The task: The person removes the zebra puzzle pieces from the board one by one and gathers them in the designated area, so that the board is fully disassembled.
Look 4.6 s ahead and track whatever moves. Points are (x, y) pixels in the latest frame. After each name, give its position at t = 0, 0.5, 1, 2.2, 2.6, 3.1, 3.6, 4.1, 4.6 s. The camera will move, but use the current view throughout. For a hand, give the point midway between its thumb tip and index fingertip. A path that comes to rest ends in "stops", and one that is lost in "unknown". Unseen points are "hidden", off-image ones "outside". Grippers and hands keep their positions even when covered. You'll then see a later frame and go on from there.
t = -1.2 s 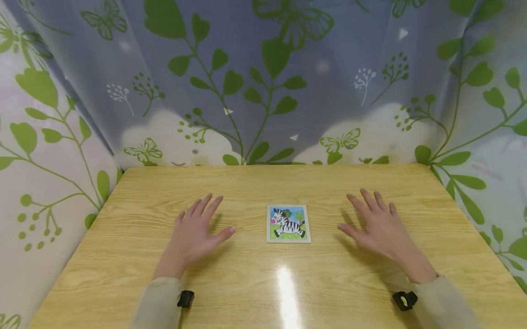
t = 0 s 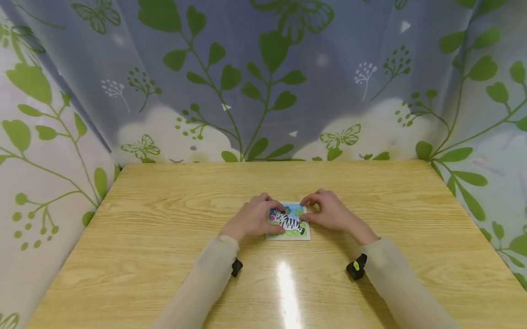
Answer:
blue sky and tree corner puzzle piece: (299, 210) (298, 211) (298, 210) (299, 208) (307, 203) (326, 192) (329, 190) (327, 190) hidden
right hand: (299, 209) (299, 209) (298, 208) (302, 204) (308, 198) (325, 188) (329, 185) (328, 184) (317, 197)

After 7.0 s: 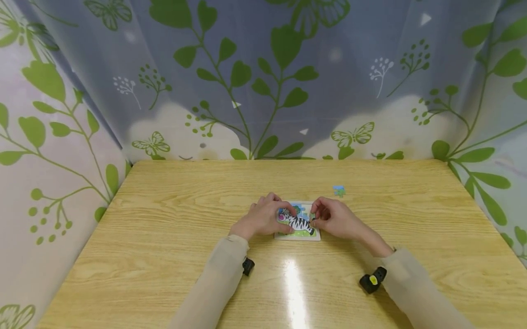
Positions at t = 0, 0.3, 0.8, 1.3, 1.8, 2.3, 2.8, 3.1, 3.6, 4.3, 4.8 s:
zebra rump and tail puzzle piece: (307, 219) (308, 219) (308, 216) (331, 207) (352, 196) (356, 190) stops
right hand: (310, 216) (311, 214) (311, 212) (332, 203) (353, 193) (357, 187) (355, 187) (347, 194) (326, 213) (308, 226) (307, 226)

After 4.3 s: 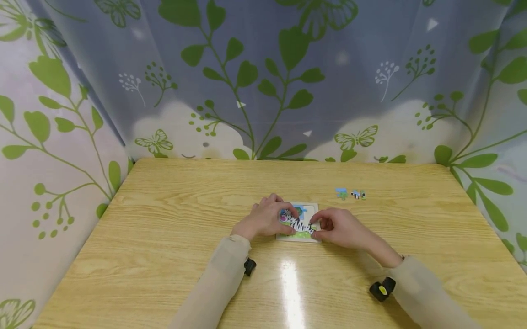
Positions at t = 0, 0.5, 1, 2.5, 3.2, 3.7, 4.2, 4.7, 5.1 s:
zebra hind leg corner puzzle piece: (310, 231) (311, 231) (312, 229) (364, 207) (377, 195) stops
left hand: (296, 222) (295, 222) (296, 222) (296, 223) (295, 222) (295, 222) (295, 216) (292, 208) (292, 209)
right hand: (310, 227) (309, 228) (309, 227) (361, 201) (372, 189) (371, 188) (351, 196) (324, 206) (309, 209)

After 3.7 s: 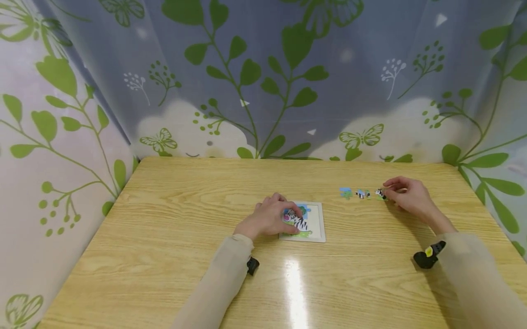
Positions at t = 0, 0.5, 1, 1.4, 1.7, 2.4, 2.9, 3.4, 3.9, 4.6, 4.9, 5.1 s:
blue sky and zebra ear puzzle piece: (303, 210) (303, 210) (303, 210) (303, 210) (303, 210) (302, 211) (302, 211) (302, 211) (302, 210) (334, 210) (347, 210) (347, 209)
left hand: (298, 222) (298, 216) (295, 208) stops
right hand: (376, 187) (356, 195) (328, 205) (313, 209) (309, 209) (308, 209) (308, 209) (309, 209) (309, 206) (338, 206) (350, 205) (350, 205)

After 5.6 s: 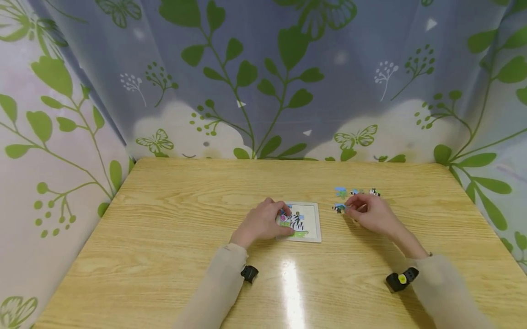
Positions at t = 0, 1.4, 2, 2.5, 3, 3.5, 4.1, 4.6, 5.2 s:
striped zebra body puzzle piece: (297, 220) (297, 220) (296, 219) (296, 220) (297, 219) (317, 216) (355, 213) (362, 208) (362, 209)
right hand: (341, 207) (297, 217) (297, 216) (297, 216) (298, 211) (317, 207) (353, 204) (358, 201) (356, 201)

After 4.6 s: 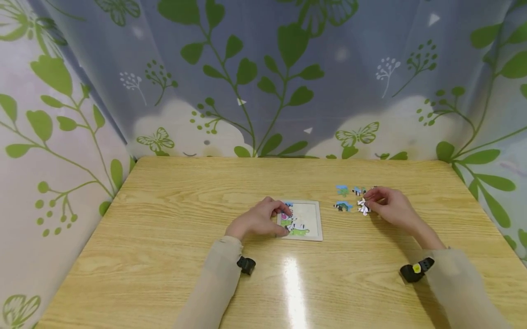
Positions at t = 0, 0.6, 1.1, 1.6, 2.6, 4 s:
grass and zebra belly puzzle piece: (300, 230) (300, 230) (300, 230) (300, 230) (299, 230) (350, 214)
right hand: (360, 199) (358, 199) (333, 211) (313, 220) (303, 227) (353, 210)

